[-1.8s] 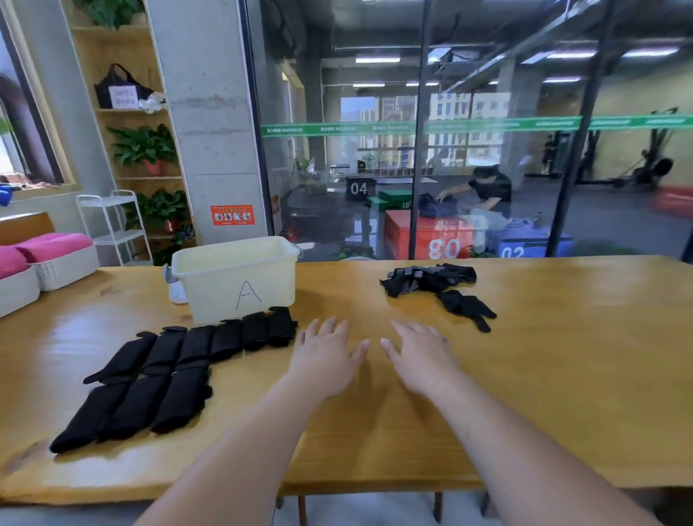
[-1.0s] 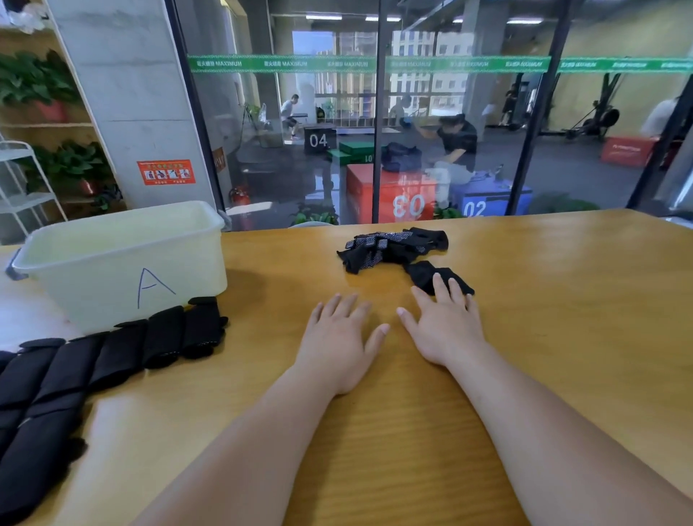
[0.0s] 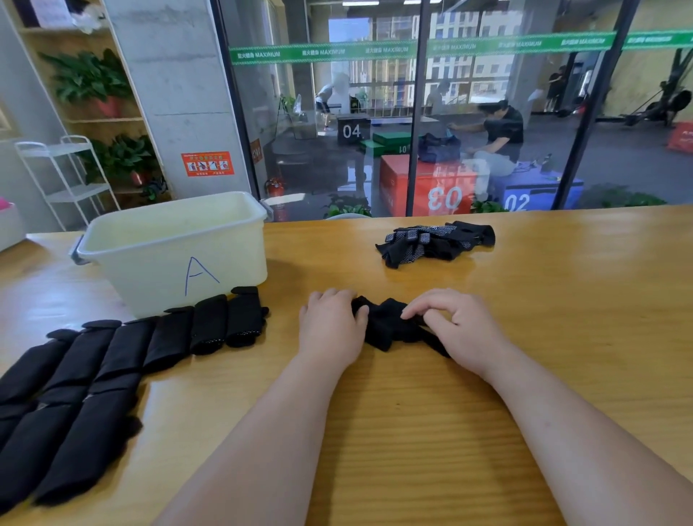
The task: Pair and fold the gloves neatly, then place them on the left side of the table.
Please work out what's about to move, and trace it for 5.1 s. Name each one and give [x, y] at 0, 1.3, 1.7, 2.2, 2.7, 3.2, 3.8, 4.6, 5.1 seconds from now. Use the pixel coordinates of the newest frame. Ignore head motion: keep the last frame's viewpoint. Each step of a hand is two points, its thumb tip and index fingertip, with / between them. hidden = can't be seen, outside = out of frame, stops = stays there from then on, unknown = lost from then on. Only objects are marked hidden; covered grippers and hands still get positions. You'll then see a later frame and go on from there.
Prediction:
black glove with grip dots: [396, 324] [366, 307] [368, 302] [375, 298] [374, 294] [373, 296] [373, 300] [358, 317] [359, 324]
black glove with grip dots: [431, 239] [431, 239] [431, 239] [431, 239] [431, 240] [437, 241] [447, 298] [435, 331] [439, 333]
left hand: [363, 303]/[353, 291] [385, 323]/[386, 298] [386, 323]/[376, 292] [393, 316]/[380, 283] [399, 315]/[384, 288] [400, 315]/[384, 291] [390, 322]/[388, 301] [376, 329]/[378, 310] [376, 325]/[377, 313]
right hand: [429, 312]/[405, 318] [439, 298]/[422, 299] [427, 304]/[418, 296] [429, 271]/[435, 252] [422, 254]/[436, 246] [437, 276]/[442, 272] [449, 324]/[437, 307] [440, 347]/[432, 336] [447, 367]/[446, 353]

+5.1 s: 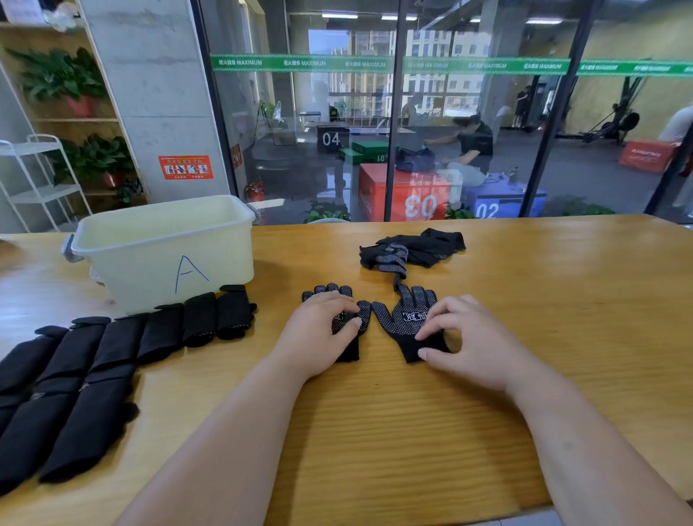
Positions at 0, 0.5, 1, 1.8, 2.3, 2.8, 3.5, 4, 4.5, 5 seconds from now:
black glove with grip dots: [342, 316] [342, 321] [342, 318] [341, 315] [337, 321] [319, 340] [320, 361] [320, 361] [311, 354] [309, 349]
black glove with grip dots: [413, 322] [411, 314] [423, 246] [410, 320] [407, 333] [407, 350] [391, 363] [391, 363] [390, 352] [384, 351]
left hand: [357, 317]/[358, 306] [356, 314]/[355, 308] [346, 305]/[348, 303] [356, 327]/[357, 308] [365, 333]/[359, 303] [350, 330]/[331, 303] [339, 335]/[338, 301] [344, 350]/[346, 318] [321, 339]/[322, 332] [321, 349]/[316, 353]
right hand: [419, 351]/[419, 340] [420, 316]/[415, 313] [424, 192]/[419, 191] [394, 343]/[387, 320] [380, 333]/[387, 305] [375, 337]/[391, 307] [379, 332]/[382, 302] [378, 344]/[373, 315] [391, 347]/[378, 341] [391, 346]/[378, 342]

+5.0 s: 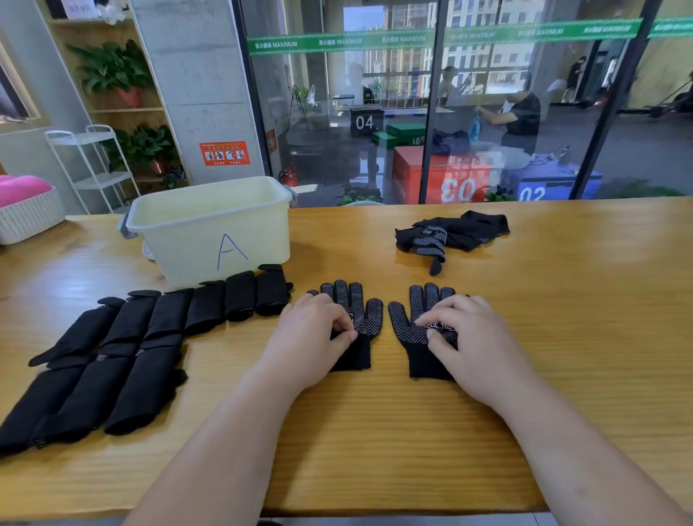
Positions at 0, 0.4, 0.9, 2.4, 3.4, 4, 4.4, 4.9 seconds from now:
black glove with grip dots: [349, 324] [383, 321] [456, 313] [435, 254] [399, 321] [399, 327] [406, 326] [407, 327]
black glove with grip dots: [427, 330] [427, 347] [427, 347] [427, 347] [427, 347] hidden hidden hidden
left hand: [357, 328]/[352, 332] [370, 301]/[372, 308] [406, 331]/[393, 296] [387, 365]/[374, 316] [398, 366]/[370, 294] [401, 368]/[363, 283] [399, 369]/[384, 311] [400, 370]/[384, 317]
right hand: [429, 329]/[416, 324] [386, 337]/[394, 330] [505, 292]/[504, 285] [441, 205]/[434, 197] [419, 339]/[414, 332] [418, 352]/[414, 347] [413, 351]/[407, 349] [434, 300]/[429, 273]

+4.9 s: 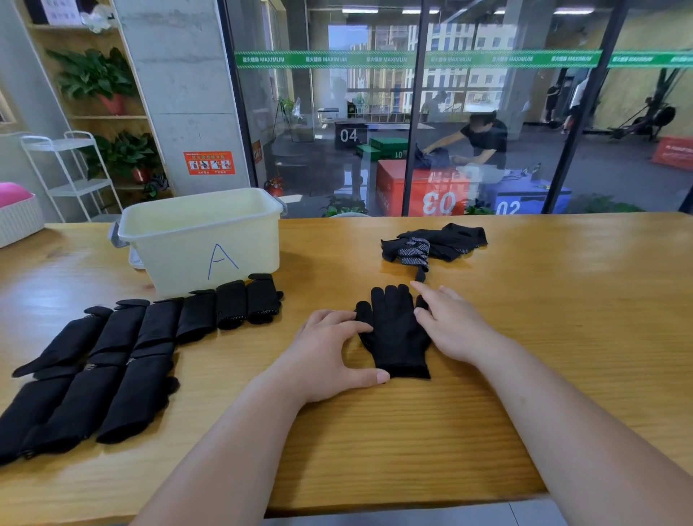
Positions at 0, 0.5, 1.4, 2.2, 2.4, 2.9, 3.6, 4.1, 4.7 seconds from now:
left hand: [388, 373]/[373, 323] [389, 371]/[364, 305] [389, 373]/[361, 315] [358, 304]/[342, 282] [343, 298]/[333, 284] [338, 299]/[335, 293] [379, 350]/[369, 314] [386, 370]/[383, 351] [378, 357]/[376, 346]
right hand: [419, 307]/[414, 281] [394, 373]/[393, 359] [396, 330]/[394, 306] [353, 307]/[373, 282] [351, 305]/[370, 280] [346, 312]/[363, 288] [394, 343]/[395, 308] [399, 370]/[401, 357] [400, 354]/[398, 346]

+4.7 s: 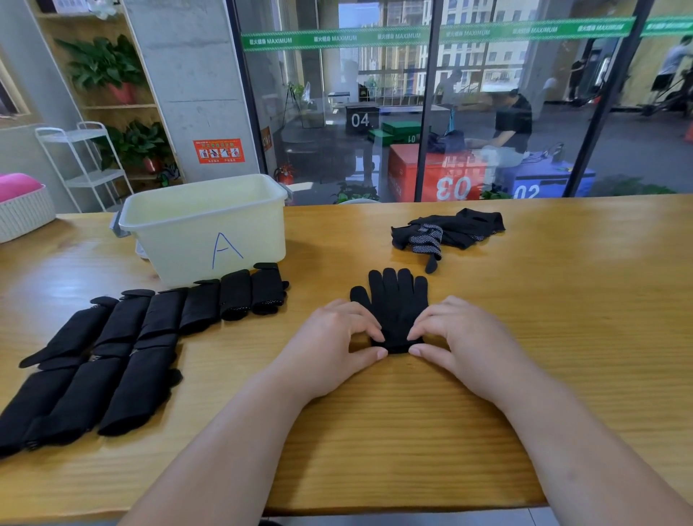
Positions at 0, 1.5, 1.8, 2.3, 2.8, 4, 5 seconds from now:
left hand: [386, 350]/[384, 339] [389, 339]/[379, 314] [385, 329]/[381, 311] [374, 320]/[372, 303] [370, 316]/[374, 314] [369, 314]/[379, 305] [394, 353]/[385, 304]
right hand: [410, 347]/[407, 339] [407, 336]/[403, 318] [412, 326]/[402, 312] [415, 321]/[409, 303] [418, 318]/[402, 318] [431, 314]/[409, 289] [403, 346]/[397, 301]

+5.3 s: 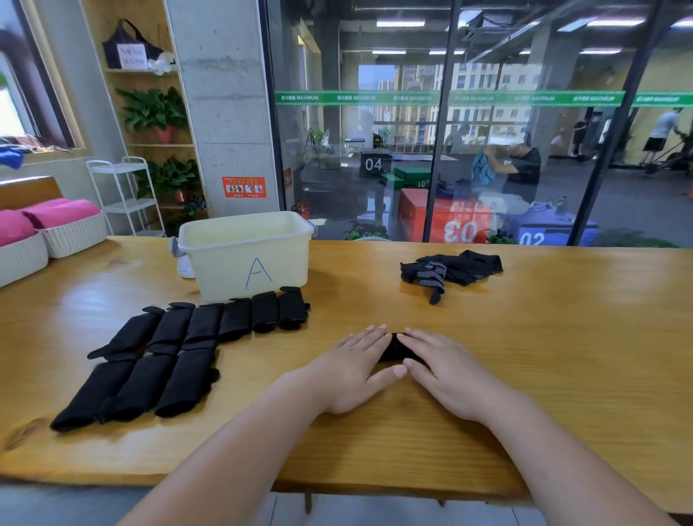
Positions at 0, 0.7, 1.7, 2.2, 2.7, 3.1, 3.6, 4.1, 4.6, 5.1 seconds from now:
black glove with grip dots: [396, 348] [318, 370] [226, 372] stops
black glove with grip dots: [396, 348] [318, 370] [226, 372] stops
black glove with grip dots: [429, 275] [429, 275] [429, 275] [429, 275] [429, 275] [429, 275] [426, 274] [441, 314] [431, 313] [439, 328]
left hand: [403, 368]/[390, 331] [301, 374]/[299, 340] [217, 375]/[203, 339] [325, 339]/[311, 309] [424, 341]/[406, 314] [426, 312]/[407, 291] [421, 308]/[404, 287] [427, 325]/[424, 302] [413, 311]/[416, 294] [412, 324]/[420, 319]
right hand: [405, 358]/[398, 330] [330, 365]/[315, 349] [239, 355]/[239, 340] [335, 330]/[339, 312] [429, 335]/[436, 314] [427, 315]/[433, 295] [425, 302]/[429, 288] [474, 302]/[466, 304] [439, 320]/[437, 311] [470, 300]/[469, 286]

